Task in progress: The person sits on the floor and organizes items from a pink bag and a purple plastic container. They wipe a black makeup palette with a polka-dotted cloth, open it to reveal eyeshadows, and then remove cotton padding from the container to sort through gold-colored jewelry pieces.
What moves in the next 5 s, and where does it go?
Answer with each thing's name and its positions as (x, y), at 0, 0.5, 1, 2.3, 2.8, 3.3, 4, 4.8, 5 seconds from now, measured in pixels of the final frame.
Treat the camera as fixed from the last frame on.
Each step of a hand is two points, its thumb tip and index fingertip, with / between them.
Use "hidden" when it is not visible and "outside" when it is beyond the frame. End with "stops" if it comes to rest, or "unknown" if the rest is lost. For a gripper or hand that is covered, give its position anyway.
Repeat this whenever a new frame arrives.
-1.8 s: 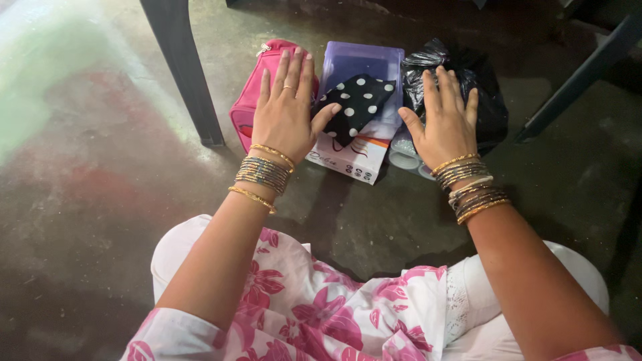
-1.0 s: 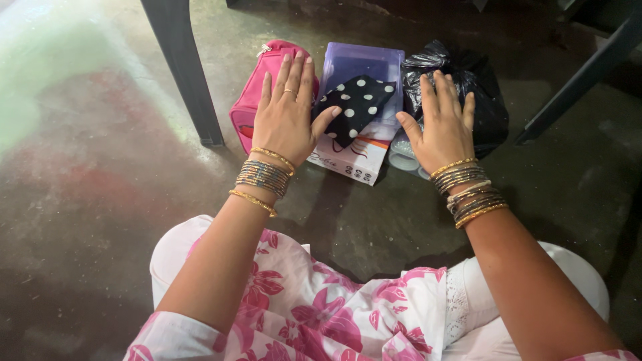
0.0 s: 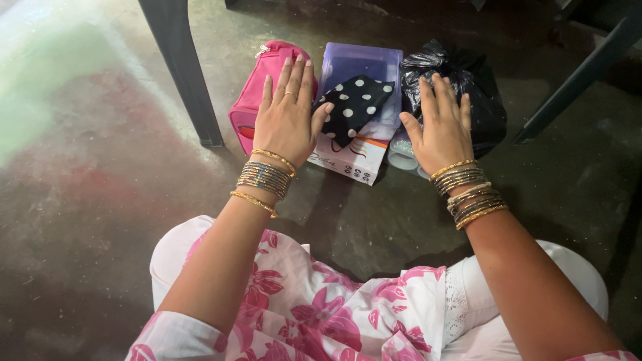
purple translucent plastic container: (361, 83) (361, 83) (361, 83) (359, 83) (357, 89) (361, 102) (352, 145) (369, 131) (373, 132)
black polka-dot cloth: (353, 105) (353, 105) (353, 105) (353, 105) (353, 107) (357, 117) (329, 152) (294, 135) (301, 183)
left hand: (332, 104)/(306, 62) (335, 107)/(308, 64) (339, 112)/(307, 68) (326, 146)/(328, 124) (337, 134)/(320, 105) (336, 130)/(315, 110) (295, 147)/(289, 141) (272, 142)/(279, 132) (296, 151)/(298, 168)
right hand: (402, 115)/(425, 80) (410, 114)/(425, 82) (405, 118)/(422, 88) (380, 139)/(379, 129) (384, 132)/(401, 116) (397, 136)/(406, 130) (362, 183)/(359, 183) (341, 154)/(338, 164) (381, 169)/(380, 179)

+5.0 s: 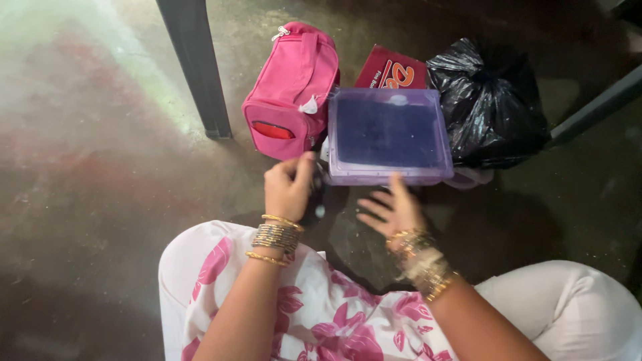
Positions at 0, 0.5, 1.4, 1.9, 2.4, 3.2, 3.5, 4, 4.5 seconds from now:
purple translucent plastic container: (388, 135) (382, 134) (383, 139) (378, 127) (376, 116) stops
black polka-dot cloth: (315, 193) (355, 219) (337, 194) (336, 176) (336, 183) (440, 171) (437, 170) (447, 180) (351, 135)
black makeup palette: hidden hidden (379, 140) (379, 140) (379, 140) (370, 141) (371, 139) (374, 133) (341, 158)
left hand: (309, 156)/(310, 174) (339, 176)/(343, 189) (334, 129)/(324, 99) (333, 128)/(311, 85) (353, 129)/(338, 106) (343, 138)/(319, 132) (347, 125)/(319, 130) (354, 120)/(331, 114) (287, 165)/(308, 159)
right hand: (396, 176)/(392, 184) (431, 173)/(428, 177) (452, 165)/(454, 156) (435, 176)/(441, 165) (406, 175)/(400, 156) (457, 162)/(448, 156) (454, 162)/(446, 156) (462, 168)/(464, 157) (334, 166)/(355, 128)

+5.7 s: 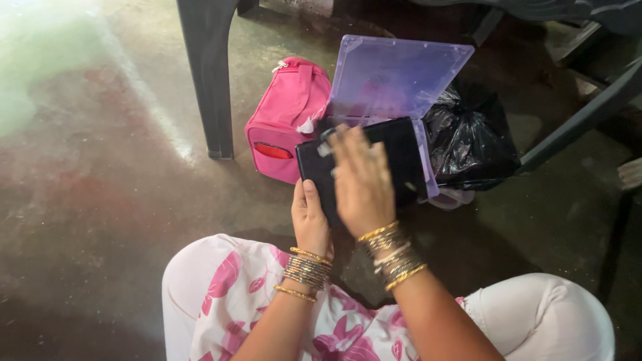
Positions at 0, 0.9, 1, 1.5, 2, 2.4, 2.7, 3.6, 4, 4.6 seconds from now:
black polka-dot cloth: (336, 140) (406, 247) (410, 263) (444, 226) (351, 176) (378, 170) (415, 203) (348, 143) (364, 177) (428, 138)
black makeup palette: (363, 168) (378, 206) (377, 210) (363, 198) (388, 196) (391, 212) (389, 245) (377, 186) (358, 174) (362, 174)
left hand: (305, 181)/(321, 169) (293, 170)/(330, 184) (309, 174)/(337, 193) (311, 181)/(328, 181) (326, 183)/(342, 174) (346, 192)/(362, 190) (369, 212)/(375, 211) (312, 186)/(328, 173) (298, 186)/(317, 175) (308, 182)/(320, 170)
right hand: (339, 169)/(339, 133) (414, 230)/(421, 229) (414, 245)/(424, 247) (451, 226)/(441, 203) (338, 202)/(348, 166) (381, 198)/(381, 170) (429, 220)/(423, 197) (343, 172)/(351, 141) (363, 205)/(365, 172) (424, 155)/(435, 135)

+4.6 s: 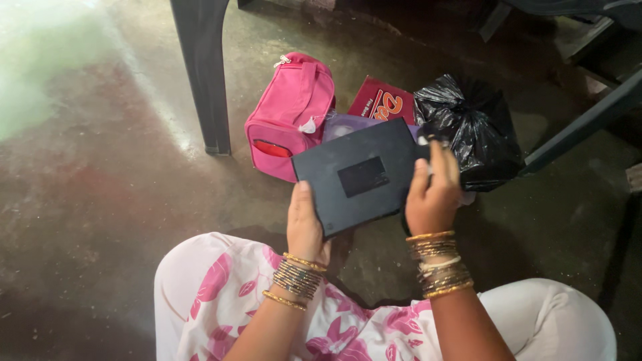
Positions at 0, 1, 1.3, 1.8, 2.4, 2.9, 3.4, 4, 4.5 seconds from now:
black polka-dot cloth: (426, 143) (448, 130) (448, 130) (448, 131) (449, 202) (453, 216) (393, 156) (402, 144) (305, 190)
black makeup palette: (359, 178) (378, 184) (394, 180) (385, 185) (383, 211) (393, 227) (362, 195) (354, 190) (368, 186)
left hand: (303, 185)/(316, 173) (365, 213)/(363, 198) (363, 221)/(361, 200) (363, 218)/(359, 198) (285, 196)/(324, 168) (341, 218)/(353, 202) (331, 195)/(336, 176) (322, 194)/(325, 175) (284, 198)/(323, 190)
right hand: (423, 161)/(433, 140) (438, 159)/(448, 130) (347, 203)/(338, 176) (458, 133)/(452, 122) (437, 219)/(458, 202) (468, 228)/(471, 223) (373, 185)/(393, 154) (404, 170)/(408, 137) (316, 233)/(304, 195)

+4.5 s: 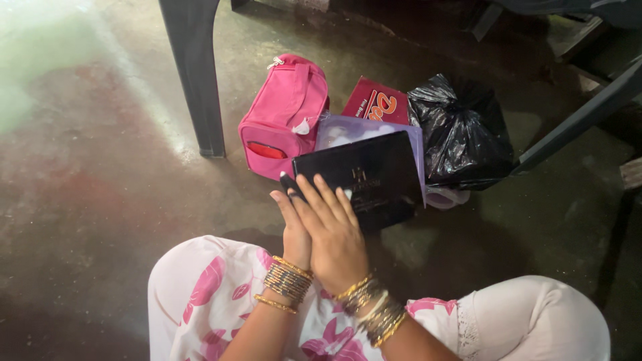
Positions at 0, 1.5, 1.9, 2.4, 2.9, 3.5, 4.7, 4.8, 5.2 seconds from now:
black polka-dot cloth: (296, 188) (393, 169) (436, 188) (436, 210) (347, 249) (347, 247) (380, 198) (389, 177) (360, 144)
black makeup palette: (359, 183) (341, 176) (292, 157) (200, 160) (205, 206) (211, 212) stops
left hand: (277, 197)/(316, 188) (298, 190)/(303, 174) (248, 182)/(249, 168) (147, 175)/(146, 165) (162, 189)/(156, 189) (173, 194)/(178, 193) (257, 173)/(241, 159) (291, 171)/(279, 164) (308, 185)/(305, 172)
right hand: (307, 230)/(294, 193) (391, 191)/(393, 168) (463, 174)/(456, 168) (466, 189)/(446, 190) (355, 226)/(346, 228) (355, 228)/(346, 229) (388, 188)/(394, 171) (401, 161)/(407, 146) (340, 166)/(357, 141)

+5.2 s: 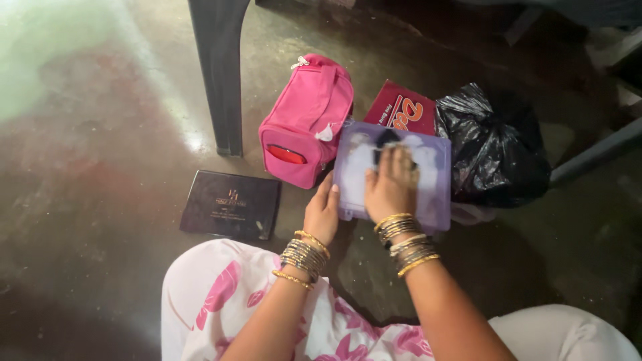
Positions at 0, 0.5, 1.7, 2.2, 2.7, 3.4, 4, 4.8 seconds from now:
purple translucent plastic container: (392, 175) (392, 175) (376, 163) (377, 158) (369, 170) (364, 179) (373, 174) (367, 176)
black polka-dot cloth: (391, 148) (385, 159) (334, 164) (426, 165) (424, 208) (356, 167) (343, 131) (423, 193)
pink zippered bag: (307, 120) (300, 115) (291, 99) stops
left hand: (334, 188)/(331, 173) (320, 160)/(327, 149) (317, 175)/(323, 162) (331, 165)/(325, 158) (318, 177)/(320, 176) (290, 181)/(313, 168) (317, 182)/(316, 166) (315, 180)/(315, 162)
right hand: (369, 170)/(389, 145) (380, 188)/(383, 158) (342, 193)/(328, 168) (426, 186)/(427, 165) (417, 204)/(434, 189) (329, 195)/(334, 169) (317, 146)/(321, 120) (414, 196)/(425, 193)

